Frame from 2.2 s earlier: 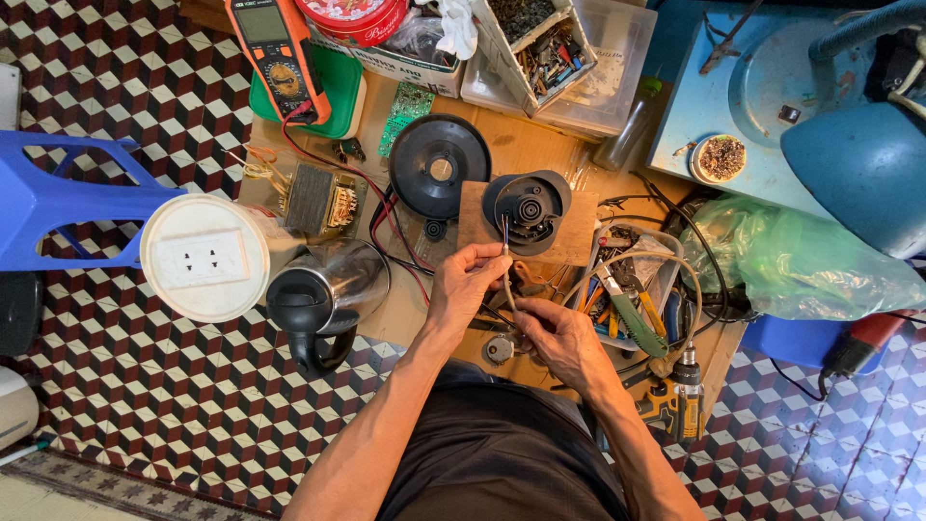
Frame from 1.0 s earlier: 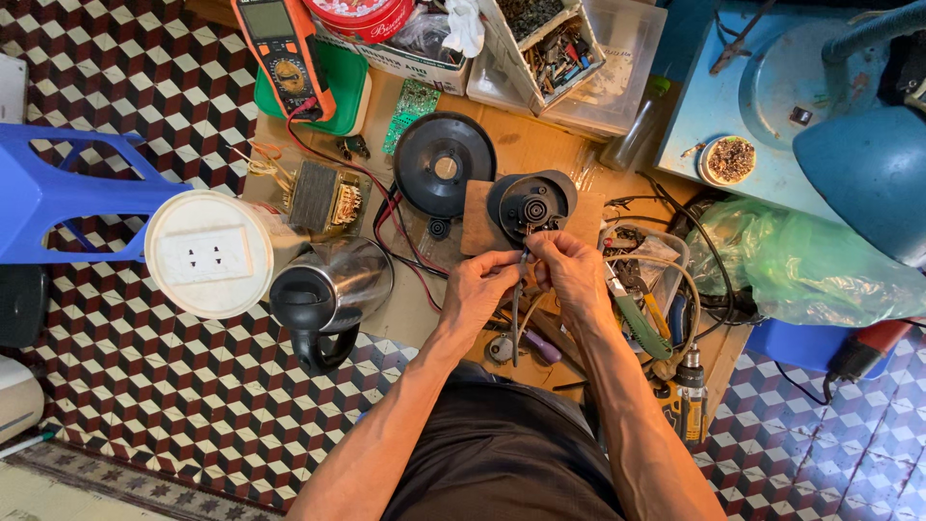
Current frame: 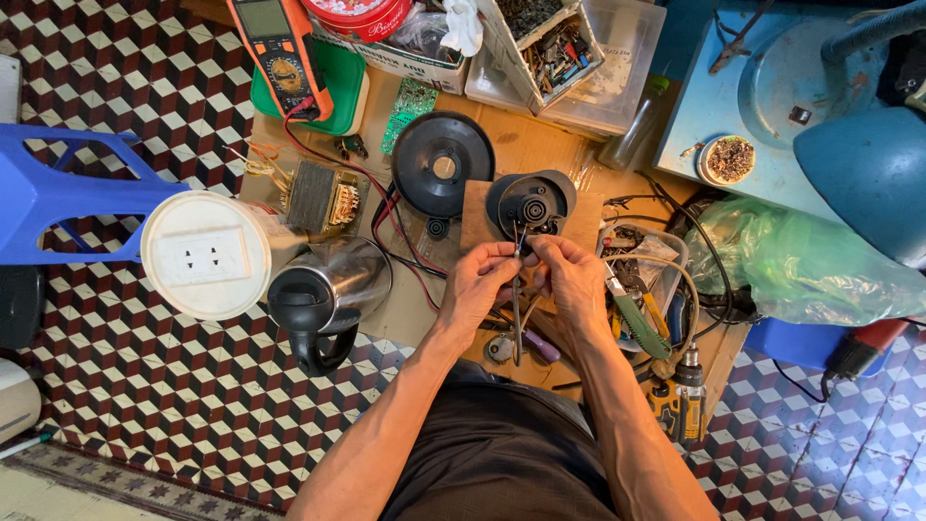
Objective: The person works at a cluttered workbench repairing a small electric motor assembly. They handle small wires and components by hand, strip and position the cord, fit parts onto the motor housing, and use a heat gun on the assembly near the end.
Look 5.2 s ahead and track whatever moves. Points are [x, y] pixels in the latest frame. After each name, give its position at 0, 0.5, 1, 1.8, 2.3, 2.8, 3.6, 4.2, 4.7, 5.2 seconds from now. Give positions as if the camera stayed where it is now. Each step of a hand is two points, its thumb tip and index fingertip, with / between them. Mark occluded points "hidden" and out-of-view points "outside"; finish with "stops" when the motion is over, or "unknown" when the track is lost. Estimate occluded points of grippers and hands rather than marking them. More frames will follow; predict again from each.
beige power cord: [517, 307] [518, 296] [510, 300] [529, 284] [597, 287] [618, 322] [605, 359] [677, 348] [709, 304] [706, 290]
small round black kettle connector: [534, 210] [534, 210] [534, 210] [534, 210] [534, 210] [544, 239] [544, 242] [631, 268] hidden hidden
left hand: [517, 255]/[517, 248] [519, 250]/[516, 240] [519, 253]/[519, 242] [491, 212]/[493, 209] [511, 207]/[497, 210] [550, 254]/[540, 231] [567, 276]/[559, 240] [645, 258]/[658, 266] [724, 253]/[714, 253] [734, 236]/[725, 246]
right hand: [534, 230]/[526, 233] [517, 286]/[499, 291] [510, 289]/[488, 298] [531, 287]/[511, 294] [597, 287]/[575, 284] [625, 337]/[603, 330] [608, 383]/[590, 368] [676, 379]/[660, 356] [707, 329]/[685, 313] [706, 311]/[674, 301]

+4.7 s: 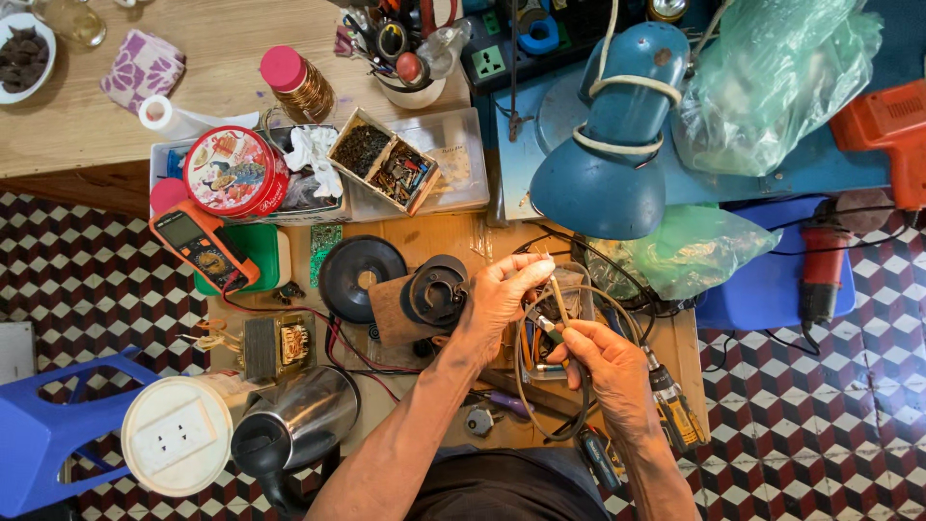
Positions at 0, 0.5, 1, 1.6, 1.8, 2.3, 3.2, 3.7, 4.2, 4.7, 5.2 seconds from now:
beige power cord: [563, 311] [554, 301] [527, 330] [524, 341] [526, 340] [530, 345] [536, 343] [582, 353] [611, 275] stops
small round black kettle connector: hidden hidden hidden [525, 293] [523, 294] [532, 300] [532, 295] [545, 291] [531, 284] stops
left hand: [545, 266]/[548, 268] [543, 250]/[547, 260] [548, 278]/[550, 284] [561, 297]/[559, 297] [561, 296]/[560, 298] [566, 303]/[568, 305] [569, 294]/[567, 296] [554, 257]/[569, 271] [531, 253]/[560, 254] [525, 241]/[549, 261] [522, 244]/[547, 259]
right hand: [572, 333]/[557, 326] [564, 318]/[544, 319] [575, 279]/[572, 256] [583, 292]/[576, 303] [584, 301]/[584, 286] [594, 293]/[584, 296] [608, 277]/[592, 281] [580, 276]/[572, 275] [574, 292]/[571, 289] [567, 286]/[567, 290] [564, 286]/[566, 293]

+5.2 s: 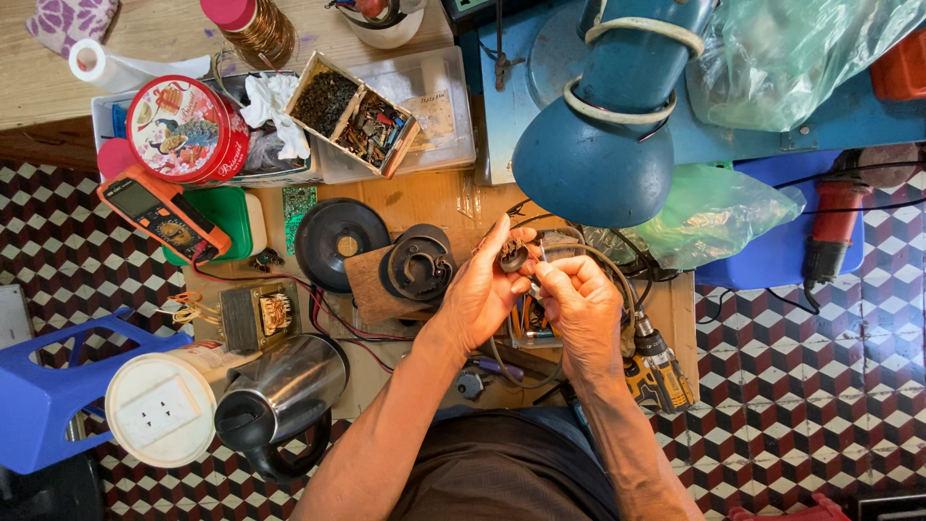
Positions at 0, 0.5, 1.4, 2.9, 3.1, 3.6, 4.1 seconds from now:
left hand: [499, 218]/[527, 235] [499, 235]/[518, 217] [507, 246]/[515, 227] [496, 235]/[522, 236] [495, 235]/[522, 235] [497, 236]/[518, 226] [503, 241]/[527, 237]

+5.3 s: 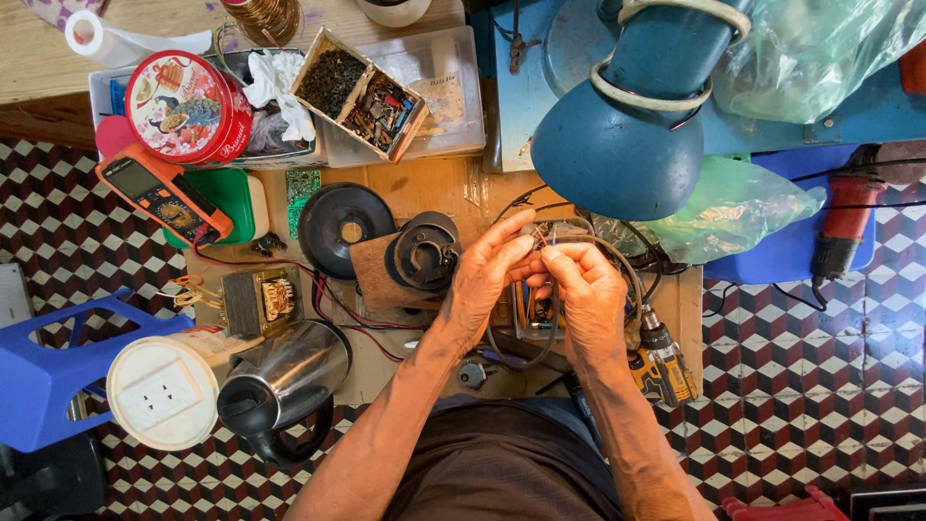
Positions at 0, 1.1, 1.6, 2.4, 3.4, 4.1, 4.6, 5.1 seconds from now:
left hand: [523, 239]/[533, 213] [520, 236]/[528, 213] [520, 238]/[531, 211] [528, 245]/[538, 212] [519, 242]/[536, 227] [528, 263]/[529, 235] stops

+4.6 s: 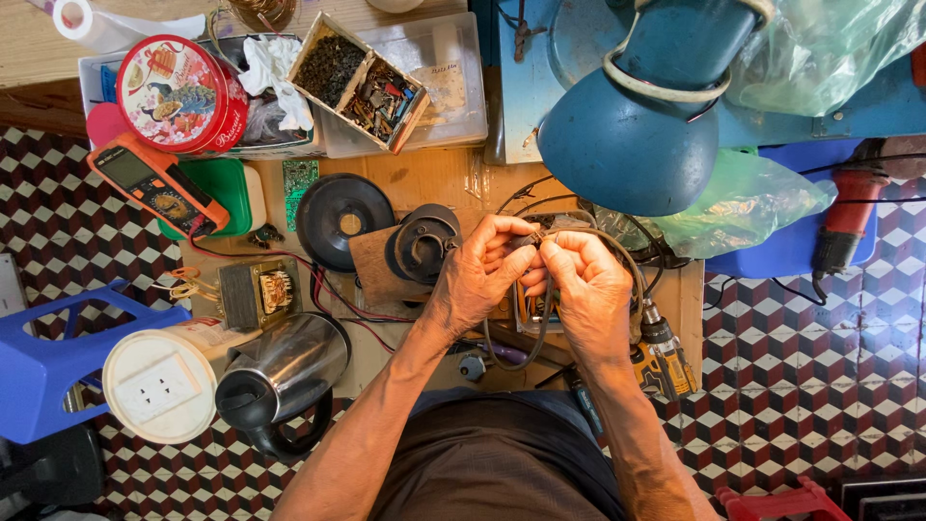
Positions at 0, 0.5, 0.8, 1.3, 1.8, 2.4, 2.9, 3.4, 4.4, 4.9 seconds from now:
small round black kettle connector: [521, 242] [521, 243] [521, 244] [518, 245] [514, 250] [514, 251] [517, 254] [518, 264] [528, 247] [526, 245]
left hand: [530, 253]/[530, 230] [528, 249]/[533, 230] [530, 248]/[535, 229] [531, 251]/[538, 231] [528, 254]/[538, 236] [527, 255]/[530, 244] [529, 261]/[526, 239] [531, 272]/[527, 251] [527, 249]/[529, 229] [521, 243]/[529, 235]
right hand: [550, 246]/[540, 243] [551, 243]/[541, 243] [547, 245]/[541, 242] [550, 245]/[540, 244] [551, 245]/[545, 249] [548, 249]/[543, 248] [543, 262]/[541, 244] [546, 272]/[550, 256] [558, 260]/[546, 262] [555, 256]/[546, 258]

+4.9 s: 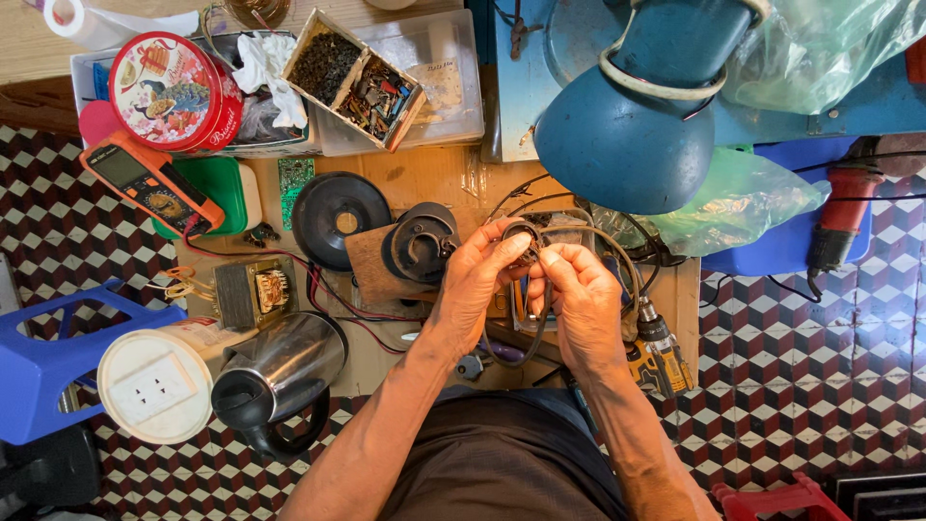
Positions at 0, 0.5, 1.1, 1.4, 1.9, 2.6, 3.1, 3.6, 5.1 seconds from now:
beige power cord: [602, 234] [601, 233] [606, 235] [606, 238] [606, 245] [598, 258] stops
small round black kettle connector: [521, 242] [515, 237] [516, 232] [516, 232] [507, 230] [491, 198] [451, 230] [454, 239] [535, 200]
orange soldering gun: [917, 61] [917, 61] [917, 61] [917, 61] [917, 61] [917, 61] [917, 61] [917, 61] outside
left hand: [516, 240]/[525, 232] [508, 231]/[520, 231] [513, 226]/[520, 227] [511, 224]/[520, 225] [493, 218]/[505, 225] [481, 177]/[487, 188] [435, 220]/[446, 228] [442, 223]/[452, 229] [519, 185]/[526, 192]
right hand: [550, 253]/[541, 255] [541, 254]/[535, 252] [541, 244]/[537, 245] [545, 253]/[541, 247] [539, 248]/[535, 242] [554, 266]/[564, 250] [703, 387]/[695, 378] [670, 365]/[655, 361] [854, 286]/[858, 278]

